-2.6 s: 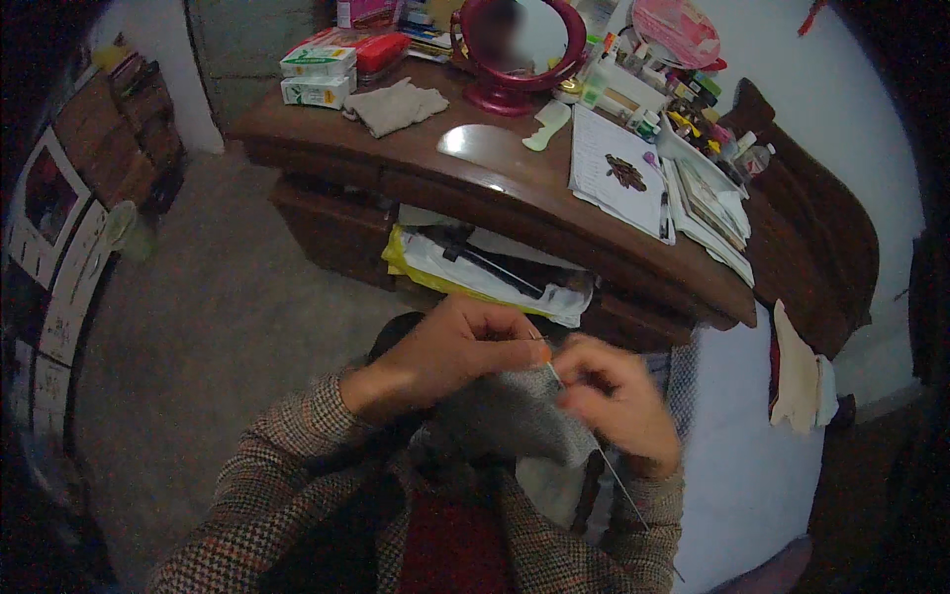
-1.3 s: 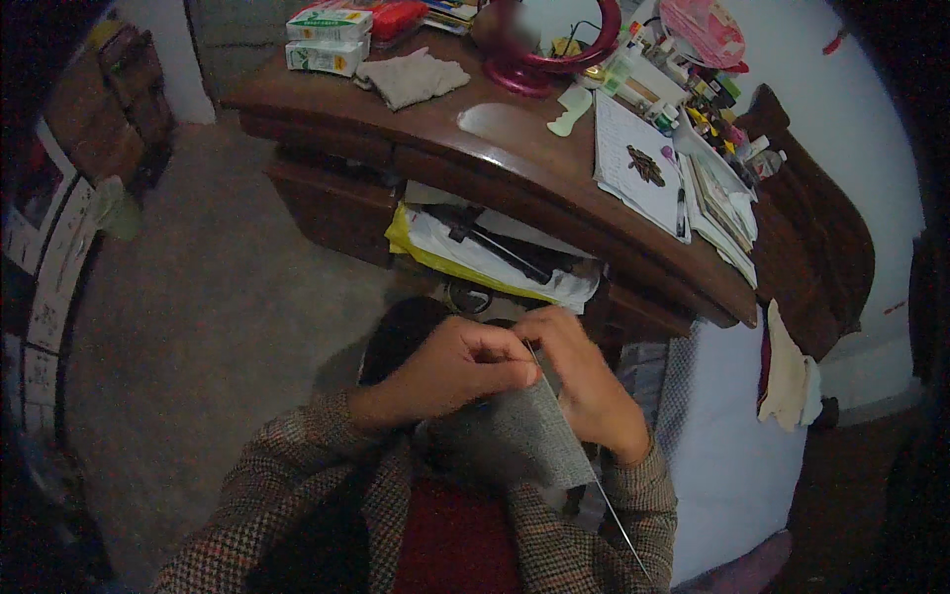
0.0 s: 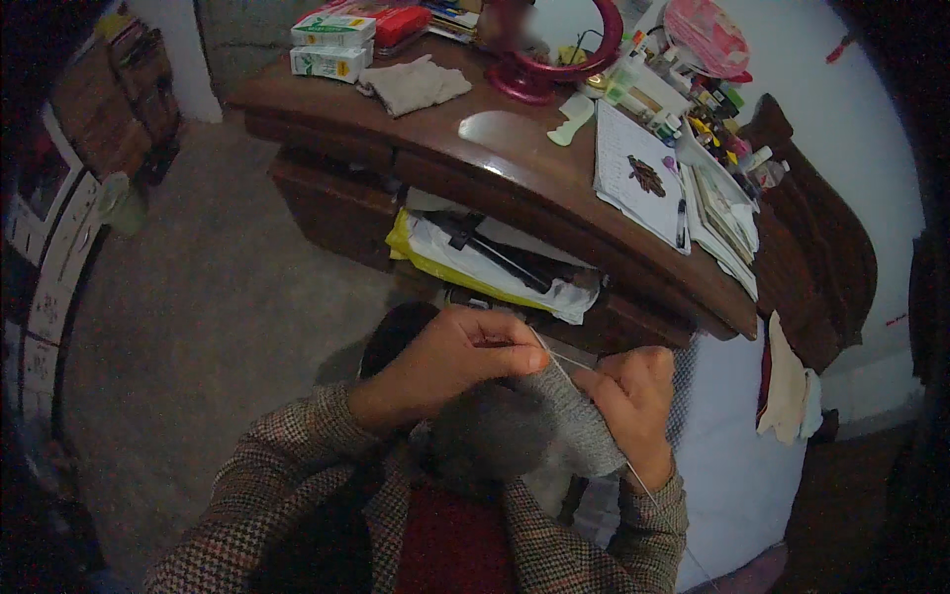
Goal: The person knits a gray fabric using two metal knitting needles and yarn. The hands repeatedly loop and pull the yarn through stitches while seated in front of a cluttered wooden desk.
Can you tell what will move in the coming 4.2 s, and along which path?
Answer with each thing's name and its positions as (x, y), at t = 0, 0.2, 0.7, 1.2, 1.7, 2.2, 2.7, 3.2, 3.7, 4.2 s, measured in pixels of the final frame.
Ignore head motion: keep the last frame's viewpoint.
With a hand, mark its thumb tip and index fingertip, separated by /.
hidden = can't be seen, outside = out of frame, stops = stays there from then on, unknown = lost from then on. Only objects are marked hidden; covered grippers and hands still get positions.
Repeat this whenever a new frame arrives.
gray knitted fabric: (542, 423) (545, 420) (543, 442) (543, 428) (541, 419) (543, 416) (541, 427) (546, 426) (536, 429) (547, 424)
metal knitting needle: (623, 457) (634, 455) (604, 458) (617, 462) (597, 434) (616, 451) (608, 447) (621, 455) (604, 451) (637, 459)
left hand: (541, 362)/(546, 364) (530, 350)/(536, 352) (554, 377)/(555, 379) (542, 356)/(554, 351) (543, 351)/(542, 347) (534, 339)/(541, 334) (553, 361)/(556, 361) (539, 363)/(548, 362) (545, 367)/(548, 373) (538, 355)/(544, 361)
right hand: (583, 394)/(575, 361) (576, 405)/(565, 371) (551, 388)/(557, 352) (582, 398)/(574, 376) (564, 380)/(570, 346) (579, 392)/(573, 368) (577, 381)/(578, 353) (580, 400)/(577, 369) (572, 384)/(577, 357) (578, 401)/(571, 376)

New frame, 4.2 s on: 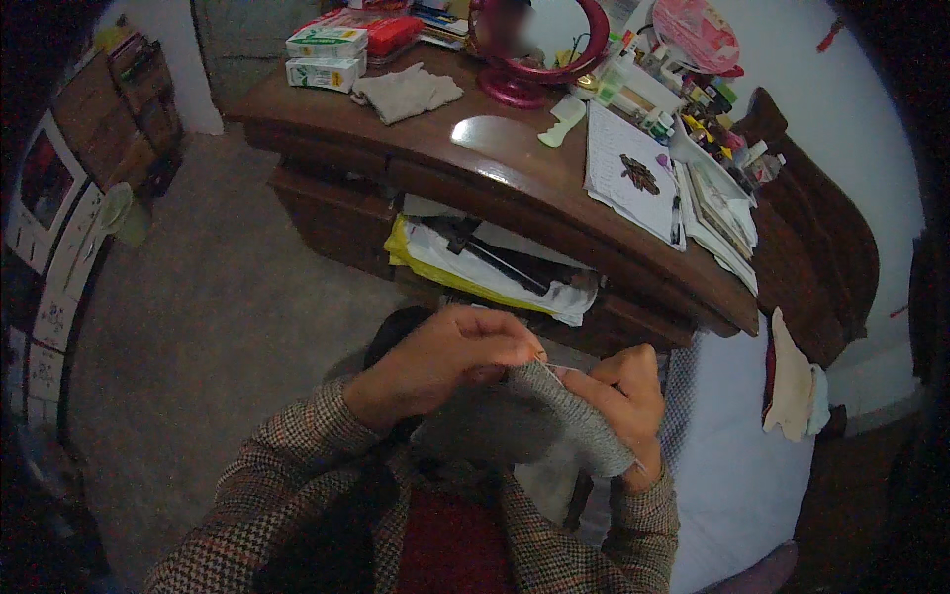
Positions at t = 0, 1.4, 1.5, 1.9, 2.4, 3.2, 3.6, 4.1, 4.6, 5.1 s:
metal knitting needle: (631, 453) (601, 449) (586, 435) (607, 438) (600, 447) (624, 455) (595, 446) (625, 449) (596, 442) (601, 443)
right hand: (570, 396)/(560, 370) (562, 388)/(558, 361) (553, 380)/(556, 349) (560, 381)/(565, 351) (561, 393)/(559, 376) (569, 401)/(562, 372) (560, 381)/(558, 357) (564, 397)/(559, 363) (556, 386)/(556, 350) (565, 384)/(560, 358)

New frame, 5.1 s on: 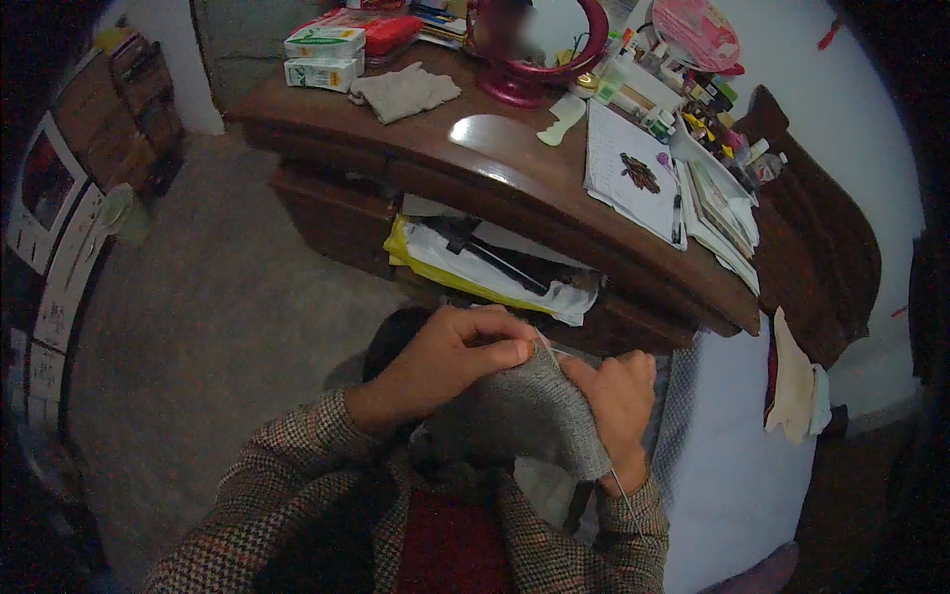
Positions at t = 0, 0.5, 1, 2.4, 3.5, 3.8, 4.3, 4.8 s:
gray knitted fabric: (531, 416) (527, 417) (531, 412) (546, 422) (532, 422) (541, 439) (543, 419) (544, 425)
metal knitting needle: (600, 445) (589, 441) (604, 445) (639, 440) (596, 451) (604, 463) (622, 460) (603, 458)
metal knitting needle: hidden hidden hidden (540, 367) hidden hidden (544, 351) (546, 346)
left hand: (527, 351)/(536, 346) (535, 353)/(537, 350) (526, 344)/(529, 336) (525, 368)/(533, 367) (540, 363)/(539, 361) (545, 378)/(547, 375) (532, 350)/(544, 344) (544, 370)/(543, 369)
right hand: (565, 385)/(560, 359) (559, 380)/(555, 350) (571, 385)/(564, 357) (561, 398)/(554, 369) (565, 394)/(562, 370) (548, 381)/(554, 346) (572, 395)/(564, 366) (542, 377)/(547, 341)

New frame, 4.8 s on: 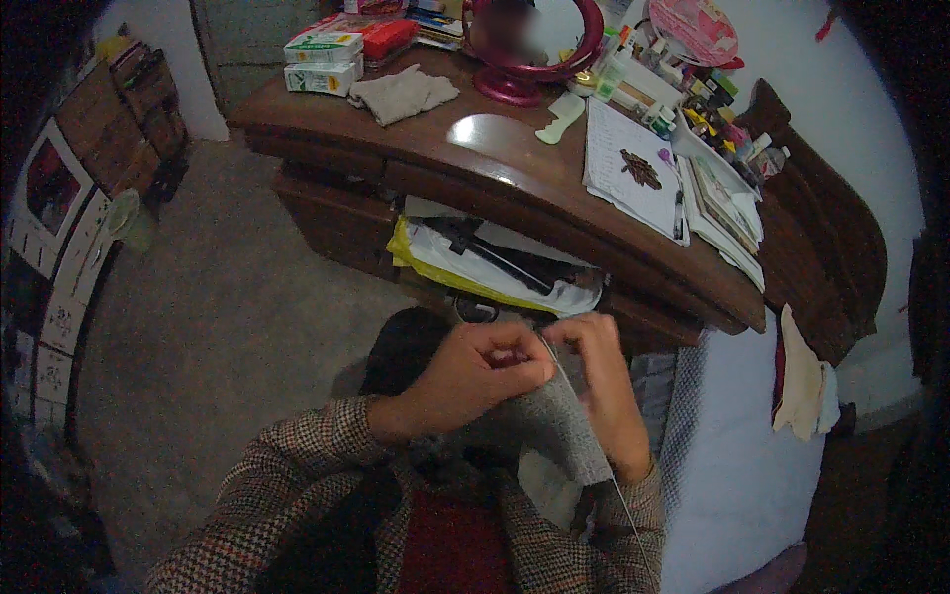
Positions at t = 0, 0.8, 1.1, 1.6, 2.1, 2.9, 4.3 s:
metal knitting needle: (603, 457) (612, 447) (619, 449) (603, 451) (649, 452) (642, 455) (628, 460)
left hand: (541, 368)/(540, 367) (533, 344)/(539, 333) (535, 364)/(546, 361) (540, 366)/(545, 360) (522, 363)/(532, 359) (532, 353)/(542, 354) (530, 352)/(548, 342)
right hand: (538, 376)/(543, 339) (577, 388)/(574, 358) (561, 394)/(560, 369) (567, 377)/(566, 338) (570, 399)/(560, 366) (576, 396)/(571, 368) (564, 395)/(558, 364)

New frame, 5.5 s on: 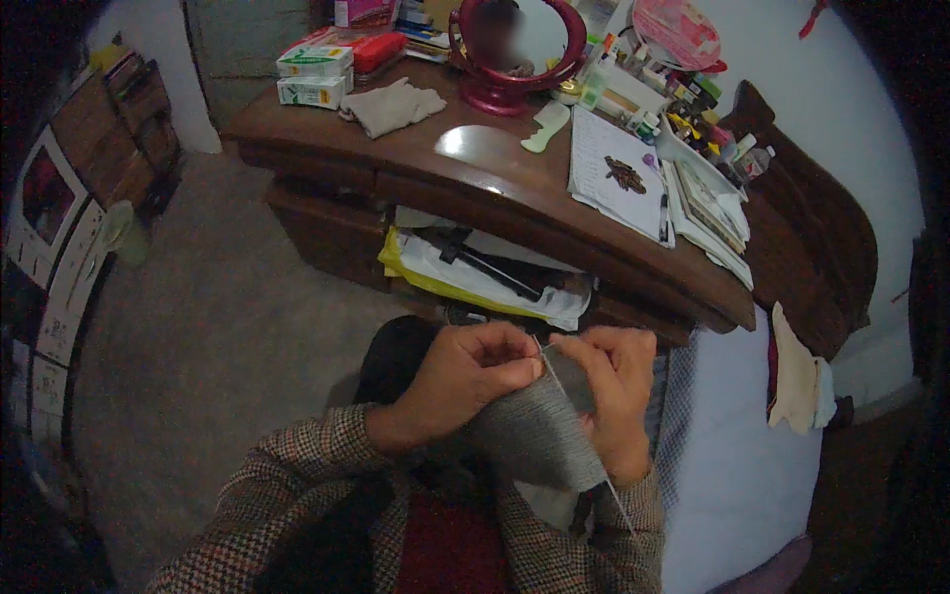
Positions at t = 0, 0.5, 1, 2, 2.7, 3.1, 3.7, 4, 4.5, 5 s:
gray knitted fabric: (534, 434) (544, 422) (549, 426) (508, 317) (422, 475) (416, 524) (447, 417) (438, 407) (443, 416) (440, 437)
metal knitting needle: (591, 445) (618, 452) (626, 449) (573, 387) (326, 449) (283, 484) (399, 401) (388, 393) (380, 412) (409, 389)
metal knitting needle: hidden (543, 349) (559, 360) hidden hidden hidden (613, 399) (670, 375) (559, 407) (562, 447)
left hand: (534, 368)/(536, 361) (531, 356)/(537, 337) (538, 369)/(546, 359) (519, 197)/(526, 219) (544, 509)/(549, 509) (516, 558)/(515, 539) (503, 386)/(481, 399) (504, 359)/(483, 379) (498, 372)/(489, 384) (484, 380)/(475, 387)
right hand: (554, 382)/(558, 338) (558, 391)/(561, 359) (543, 396)/(560, 363) (597, 376)/(621, 329) (542, 415)/(515, 409) (539, 411)/(508, 423) (708, 375)/(687, 367) (658, 351)/(627, 350) (545, 352)/(507, 343) (512, 380)/(496, 397)

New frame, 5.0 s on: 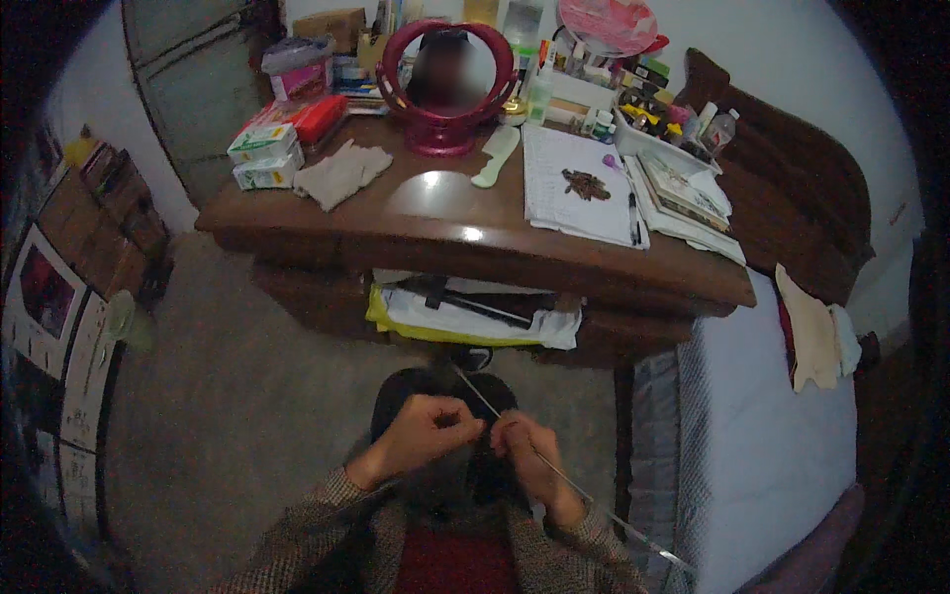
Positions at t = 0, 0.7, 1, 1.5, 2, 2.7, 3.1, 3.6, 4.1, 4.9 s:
gray knitted fabric: (442, 483) (446, 490) (463, 476) (480, 474) (476, 477) (469, 431) (469, 458) (472, 444) stops
metal knitting needle: (404, 444) (436, 409) (466, 450) (453, 419) hidden hidden hidden (418, 400) stops
metal knitting needle: (564, 475) (567, 489) (585, 494) (574, 444) (590, 468) (636, 468) (604, 456) (562, 433) (546, 412) (550, 404)
left hand: (476, 424)/(470, 431) (472, 411)/(471, 420) (452, 401)/(455, 412) (495, 423)/(489, 406) (512, 393)/(513, 374) (493, 382)/(504, 368) (503, 403)/(506, 393) (497, 385)/(494, 368) (497, 381)/(493, 361) (491, 393)/(492, 381)
right hand: (503, 419)/(493, 436) (473, 443)/(471, 453) (523, 423)/(524, 436) (533, 402)/(537, 418) (526, 375)/(520, 390) (539, 376)/(548, 381) (518, 392)/(522, 399) (502, 379)/(506, 387) (507, 374)/(503, 383) (518, 375)/(515, 389)

